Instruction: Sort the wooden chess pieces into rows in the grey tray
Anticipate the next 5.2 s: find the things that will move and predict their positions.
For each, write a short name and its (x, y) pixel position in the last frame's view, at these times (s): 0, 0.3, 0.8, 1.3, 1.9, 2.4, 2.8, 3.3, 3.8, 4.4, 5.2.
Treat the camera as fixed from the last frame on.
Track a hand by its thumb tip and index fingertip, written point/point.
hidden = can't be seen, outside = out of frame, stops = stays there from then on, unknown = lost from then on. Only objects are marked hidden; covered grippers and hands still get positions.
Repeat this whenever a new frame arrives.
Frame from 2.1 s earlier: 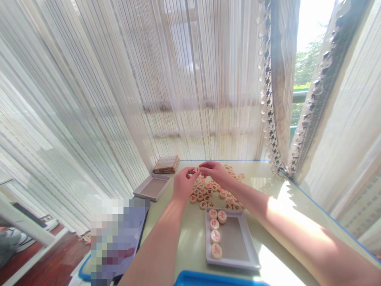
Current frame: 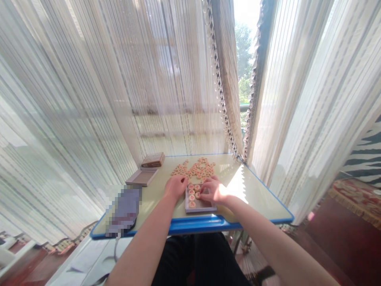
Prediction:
round wooden chess piece with red character: hidden hidden hidden hidden hidden hidden hidden hidden (200, 163) (199, 162) (198, 192)
left hand: (186, 178)/(187, 183) (187, 179)/(189, 179) (186, 179)/(187, 178) (187, 164)/(189, 159) (188, 165)/(189, 164) (187, 165)/(190, 166) (180, 162)/(185, 159) (183, 163)/(188, 161) (184, 163)/(189, 162) (193, 162)/(195, 161) (196, 194)/(197, 193)
right hand: (200, 196)/(201, 195) (199, 195)/(201, 194) (203, 188)/(201, 188) (205, 166)/(200, 163) (200, 162)/(197, 162) (198, 162)/(195, 162) (202, 161)/(199, 160) (201, 161)/(199, 163) (200, 163)/(198, 163) (199, 164)/(197, 161) (200, 196)/(199, 195)

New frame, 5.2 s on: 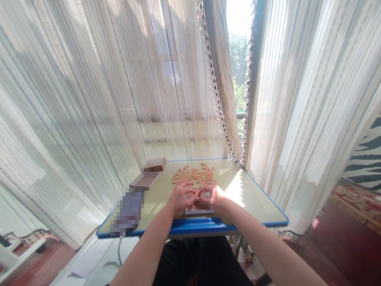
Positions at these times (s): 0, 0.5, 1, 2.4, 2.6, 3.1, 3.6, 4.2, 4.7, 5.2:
left hand: (195, 196)/(197, 195) (198, 197)/(195, 195) (197, 198)/(196, 196) (191, 193)/(192, 195) (191, 194)/(193, 195) (190, 194)/(193, 196) (191, 193)/(193, 195) (190, 193)/(193, 194) (179, 186)/(184, 182) (173, 172)/(176, 169)
right hand: (199, 199)/(198, 197) (200, 197)/(200, 194) (199, 198)/(199, 196) (200, 198)/(200, 197) (200, 198)/(199, 197) (200, 198)/(200, 197) (201, 198)/(200, 197) (201, 198)/(200, 196) (201, 195)/(200, 193) (188, 173)/(185, 172)

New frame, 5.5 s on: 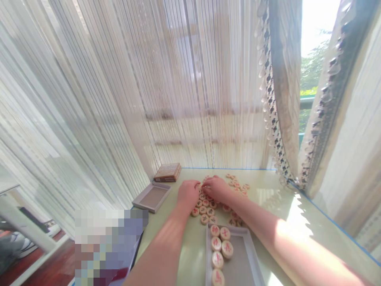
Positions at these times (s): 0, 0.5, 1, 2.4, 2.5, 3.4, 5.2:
left hand: (196, 187)/(200, 185) (195, 190)/(200, 187) (196, 191)/(200, 185) (201, 182)/(201, 179) (201, 182)/(202, 179) (201, 184)/(202, 180) (207, 220)/(210, 216)
right hand: (203, 188)/(202, 189) (204, 190)/(202, 188) (205, 190)/(202, 186) (203, 183)/(201, 179) stops

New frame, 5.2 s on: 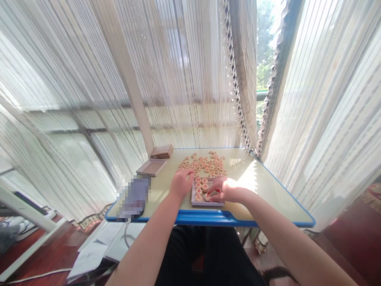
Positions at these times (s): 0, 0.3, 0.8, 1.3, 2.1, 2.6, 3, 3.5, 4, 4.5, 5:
left hand: (192, 175)/(194, 173) (192, 175)/(194, 174) (191, 175)/(194, 174) (191, 175)/(194, 175) (192, 175)/(194, 176) (192, 175)/(194, 176) (192, 175)/(194, 176) (188, 160)/(191, 158) (190, 157)/(192, 156) (191, 158)/(192, 159) (191, 159)/(193, 160)

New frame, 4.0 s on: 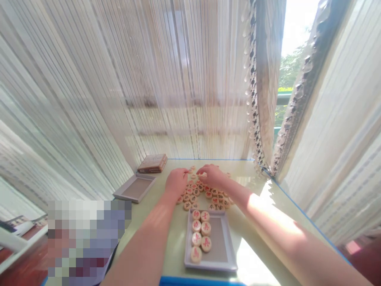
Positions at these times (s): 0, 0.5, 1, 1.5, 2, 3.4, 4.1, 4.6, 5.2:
round wooden chess piece with red character: hidden (202, 175) (202, 171) (195, 173) (193, 173) (206, 239) (207, 239) (207, 243) (205, 242)
left hand: (188, 174)/(190, 173) (189, 176)/(190, 176) (190, 178)/(192, 178) (195, 179)/(195, 174) (194, 176)/(192, 173) (198, 227)/(204, 228) (200, 230)/(204, 238) (194, 219)/(196, 223) (178, 209)/(181, 204)
right hand: (202, 176)/(198, 174) (202, 175)/(203, 175) (201, 173)/(201, 170) (196, 175)/(196, 171) (195, 176)/(193, 171) (212, 250)/(209, 238) (210, 255)/(210, 240) (211, 257)/(209, 244) (218, 245)/(213, 230)

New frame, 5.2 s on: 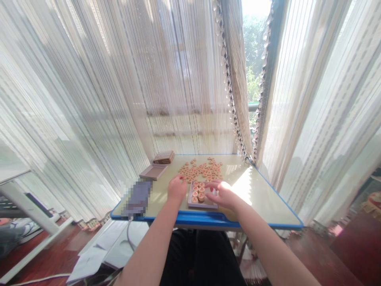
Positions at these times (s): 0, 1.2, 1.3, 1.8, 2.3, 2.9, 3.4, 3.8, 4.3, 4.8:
round wooden chess piece with red character: hidden hidden hidden (217, 169) (218, 168) (218, 169) (217, 161) (212, 163) (207, 199) (206, 200)
left hand: (183, 181)/(185, 178) (207, 162)/(209, 162) (210, 162)/(213, 162) (213, 165)/(215, 166) (216, 166)/(217, 167) (215, 165)/(216, 166) (217, 162)/(218, 161) (207, 165)/(212, 163) (192, 186)/(194, 184) (195, 193)/(197, 190)
right hand: (206, 193)/(204, 189) (222, 166)/(218, 164) (221, 168)/(217, 168) (219, 168)/(217, 169) (220, 167)/(219, 168) (218, 169)/(220, 170) (218, 163)/(217, 161) (213, 165)/(212, 163) (209, 198)/(210, 197) (208, 200)/(209, 199)

